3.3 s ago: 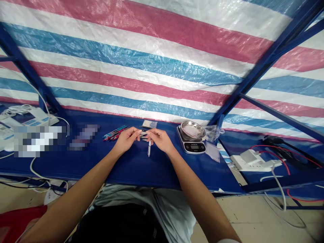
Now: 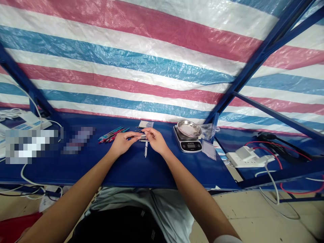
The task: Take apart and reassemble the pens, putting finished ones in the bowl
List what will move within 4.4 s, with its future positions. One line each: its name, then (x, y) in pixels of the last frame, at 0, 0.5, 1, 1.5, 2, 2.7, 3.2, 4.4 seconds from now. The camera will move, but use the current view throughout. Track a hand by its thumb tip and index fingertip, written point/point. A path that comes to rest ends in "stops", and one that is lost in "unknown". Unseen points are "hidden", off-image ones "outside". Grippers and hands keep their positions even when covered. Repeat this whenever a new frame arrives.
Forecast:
white pen barrel: (141, 136) (143, 137) (143, 137) (143, 137) (126, 143) (139, 141) (142, 136) (142, 136)
left hand: (140, 138)/(141, 135) (140, 140)/(142, 139) (140, 139)/(142, 137) (140, 139)/(142, 138) (126, 133)/(125, 130) (139, 139)/(140, 136) (130, 134)/(130, 129) (128, 133)/(132, 127)
right hand: (145, 132)/(142, 131) (145, 131)/(143, 132) (146, 131)/(142, 135) (145, 130)/(142, 133) (146, 136)/(143, 136) (143, 158)/(142, 135) (151, 141)/(147, 135) (145, 134)/(145, 130)

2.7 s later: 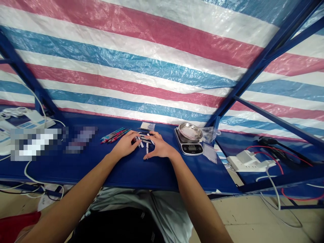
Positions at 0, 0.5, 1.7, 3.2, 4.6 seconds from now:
teal pen: hidden hidden (135, 129) (149, 137) hidden
left hand: (141, 140)/(142, 137) (132, 135)/(132, 130) (130, 134)/(134, 128) (139, 141)/(142, 137) (138, 139)/(139, 139)
right hand: (144, 159)/(143, 136) (152, 143)/(148, 136) (146, 135)/(147, 131) (147, 139)/(149, 137) (171, 130)/(172, 129)

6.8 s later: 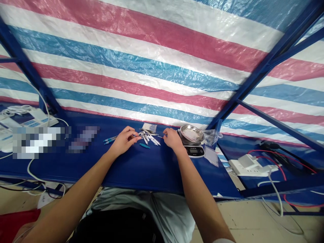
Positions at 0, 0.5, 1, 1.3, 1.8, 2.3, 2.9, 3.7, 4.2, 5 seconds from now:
red pen: (136, 137) (144, 139) (145, 139) (144, 139) (144, 138) (137, 139) (136, 141) (136, 141) (141, 144) (141, 144)
left hand: (140, 138)/(139, 137) (142, 142)/(143, 140) (141, 141)/(144, 139) (142, 141)/(144, 139) (143, 141)/(145, 140) (142, 141)/(143, 138) (142, 143)/(142, 141) (143, 147)/(144, 141) (125, 136)/(123, 136) (134, 137)/(135, 136)
right hand: (165, 136)/(163, 134) (150, 135)/(150, 141) (148, 139)/(150, 138) (149, 138)/(149, 139) (149, 139)/(152, 139) (150, 138)/(151, 138) (170, 132)/(170, 130) (150, 140)/(153, 140) (147, 141)/(148, 142) (147, 136)/(146, 135)

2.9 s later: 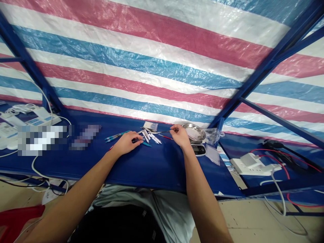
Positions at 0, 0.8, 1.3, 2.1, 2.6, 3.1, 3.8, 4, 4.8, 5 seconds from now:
pink pen: hidden hidden hidden (142, 133) (147, 139) (145, 138) (170, 130) (178, 129) (147, 138) (147, 139)
left hand: (143, 141)/(144, 140) (144, 145)/(145, 139) (126, 135)/(125, 134) (135, 136)/(136, 134) (141, 138)/(144, 136) (141, 138)/(142, 136) (139, 136)/(138, 135) (139, 137)/(139, 137) (125, 132)/(125, 130) (126, 133)/(126, 131)
right hand: (171, 131)/(171, 129) (151, 138)/(154, 138) (148, 139)/(149, 140) (148, 134)/(147, 134) (151, 133)/(152, 138) (151, 137)/(150, 136) (167, 128)/(168, 130) (173, 125)/(173, 129) (151, 137)/(146, 136) (156, 133)/(153, 133)

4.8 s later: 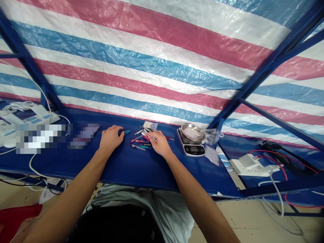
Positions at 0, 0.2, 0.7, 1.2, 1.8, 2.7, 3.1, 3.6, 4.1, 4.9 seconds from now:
teal pen: (127, 132) (127, 133) (141, 137) (150, 135) (150, 135) (174, 129) (146, 138) hidden hidden hidden
blue pen: hidden hidden hidden hidden hidden hidden (124, 130) (140, 135) (147, 136) (149, 137)
left hand: (125, 131)/(124, 129) (125, 133)/(126, 130) (140, 139)/(144, 132) (139, 138)/(142, 135) (139, 138)/(143, 136) (136, 137)/(136, 136) (126, 134)/(127, 130) (136, 136)/(141, 130) (138, 138)/(140, 136) (138, 138)/(141, 137)
right hand: (150, 137)/(146, 136) (156, 133)/(153, 132) (147, 138)/(145, 136) (151, 136)/(152, 136) (153, 136)/(153, 136) (172, 126)/(171, 125) (147, 139)/(144, 137) (147, 136)/(147, 132) (148, 138)/(149, 134) (150, 135)/(150, 135)

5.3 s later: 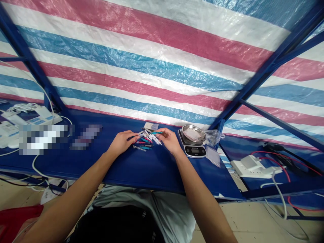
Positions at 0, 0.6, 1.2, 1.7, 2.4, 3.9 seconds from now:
blue pen: (157, 133) (180, 129) (144, 142) (144, 143) (144, 143) hidden
right hand: (156, 135)/(157, 133) (176, 127)/(176, 127) (148, 139)/(146, 139) (165, 132)/(163, 131) (165, 135)/(164, 136) (146, 140)/(146, 139)

